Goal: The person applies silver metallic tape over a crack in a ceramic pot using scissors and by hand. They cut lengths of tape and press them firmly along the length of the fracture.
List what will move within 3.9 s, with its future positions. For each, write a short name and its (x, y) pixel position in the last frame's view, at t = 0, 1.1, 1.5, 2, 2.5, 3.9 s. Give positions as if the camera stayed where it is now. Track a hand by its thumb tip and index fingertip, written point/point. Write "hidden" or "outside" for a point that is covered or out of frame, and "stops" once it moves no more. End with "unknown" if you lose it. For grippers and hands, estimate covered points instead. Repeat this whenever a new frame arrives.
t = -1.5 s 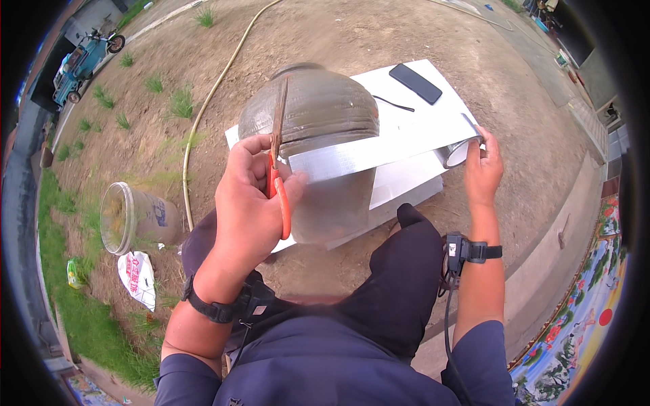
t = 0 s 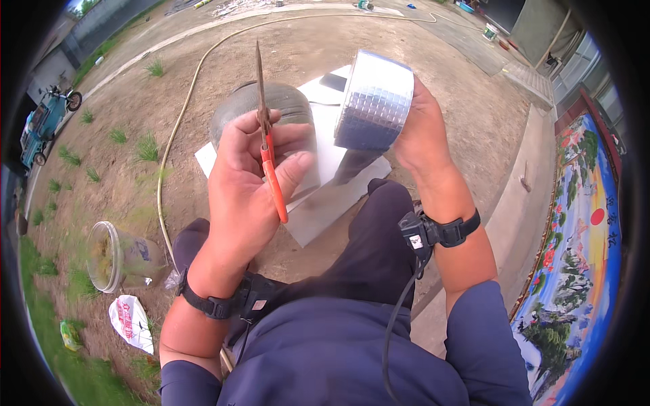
orange-handled scissors: (267, 147) (259, 141) (290, 149) (340, 228) (343, 224) (345, 234)
roll of silver foil tape: (374, 101) (310, 152) (335, 156) (365, 113) (354, 121) (356, 121)
left hand: (309, 155)/(278, 114) (295, 141)/(276, 122) (321, 143)/(303, 131) (354, 232)/(347, 219) (355, 230)/(351, 221) (357, 241)/(348, 227)
right hand: (380, 83)/(368, 67) (348, 154)/(334, 147) (367, 134)/(352, 136) (371, 106)/(366, 107) (359, 114)/(354, 110) (354, 137)/(356, 140)

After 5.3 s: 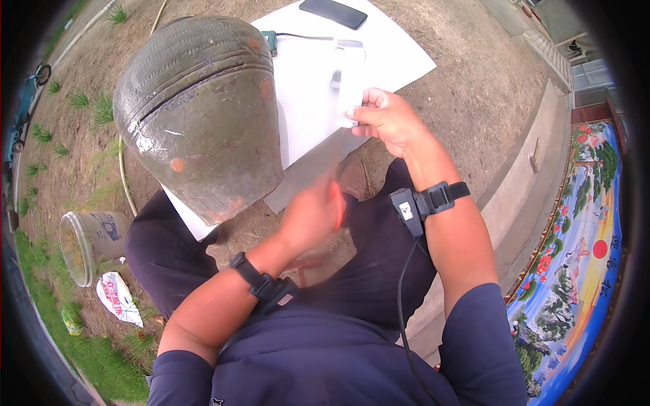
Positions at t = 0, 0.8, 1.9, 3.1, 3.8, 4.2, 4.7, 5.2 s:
orange-handled scissors: (336, 191) (337, 183) (336, 173) stops
left hand: (339, 194)/(334, 168) (337, 186)/(333, 160) (334, 179)/(329, 169) (338, 178)/(327, 156) (336, 174)/(330, 151) (336, 175)/(330, 163) (341, 179)/(332, 171) (340, 179)/(332, 161)

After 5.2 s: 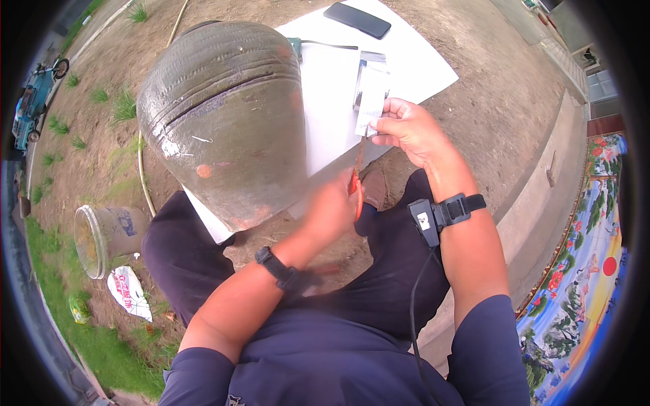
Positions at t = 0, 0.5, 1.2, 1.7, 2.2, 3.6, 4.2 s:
left hand: (362, 189)/(355, 170) (356, 181)/(353, 169) (356, 178)/(354, 158) (357, 181)/(355, 165) (362, 171)/(359, 159) (361, 165)/(359, 170) (363, 179)/(363, 159)

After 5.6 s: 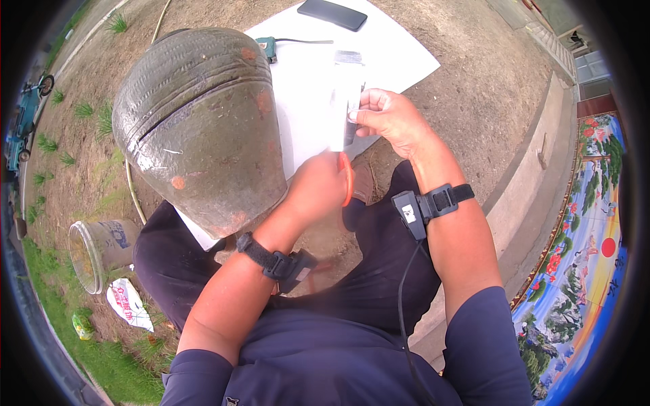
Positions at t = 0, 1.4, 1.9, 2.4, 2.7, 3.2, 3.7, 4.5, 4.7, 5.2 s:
orange-handled scissors: (345, 160) (344, 164) (345, 160) (349, 154) (348, 154) (347, 153) (346, 153) (350, 156) (350, 153) (351, 148)
left hand: (350, 161)/(339, 167) (346, 170)/(341, 169) (347, 163)/(338, 164) (352, 154)/(347, 147) (349, 152)/(344, 146) (348, 151)/(345, 152) (348, 156)/(342, 164) (352, 151)/(344, 165) (352, 151)/(346, 153) (362, 149)/(349, 151)

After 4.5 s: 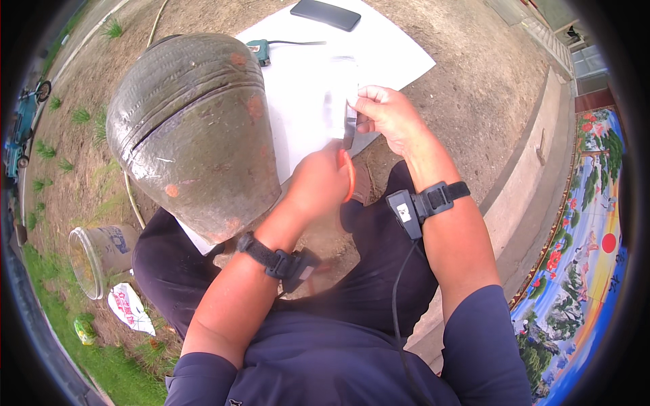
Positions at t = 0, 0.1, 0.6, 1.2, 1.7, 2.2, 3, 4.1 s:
left hand: (347, 153)/(339, 167) (346, 152)/(341, 155) (356, 150)/(344, 153) (349, 153)/(342, 157) (347, 153)/(343, 160) (349, 154)/(344, 170) (354, 150)/(343, 163) (351, 153)/(342, 163)

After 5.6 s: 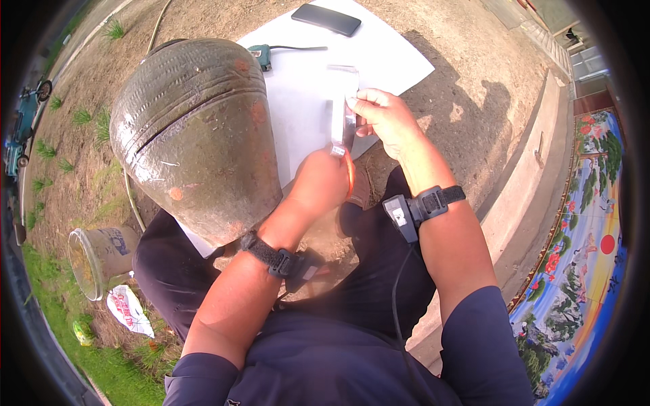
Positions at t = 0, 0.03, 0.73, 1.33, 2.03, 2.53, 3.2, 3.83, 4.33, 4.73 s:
orange-handled scissors: (347, 157) (348, 157) (328, 190) (309, 204) (344, 142) (354, 137) (357, 118) (355, 113) (351, 110) (352, 109)
left hand: (347, 162)/(343, 166) (347, 163)/(343, 166) (328, 199)/(328, 169) (316, 221)/(313, 215) (357, 161)/(344, 152) (359, 163)/(354, 157) (361, 138)/(355, 139) (360, 135)/(354, 134) (357, 131)/(352, 130) (356, 130)/(351, 129)
right hand: (349, 96)/(346, 101) (349, 96)/(347, 102) (361, 86)/(359, 86) (359, 91)/(353, 75) (378, 92)/(360, 65) (387, 88)/(366, 64) stops

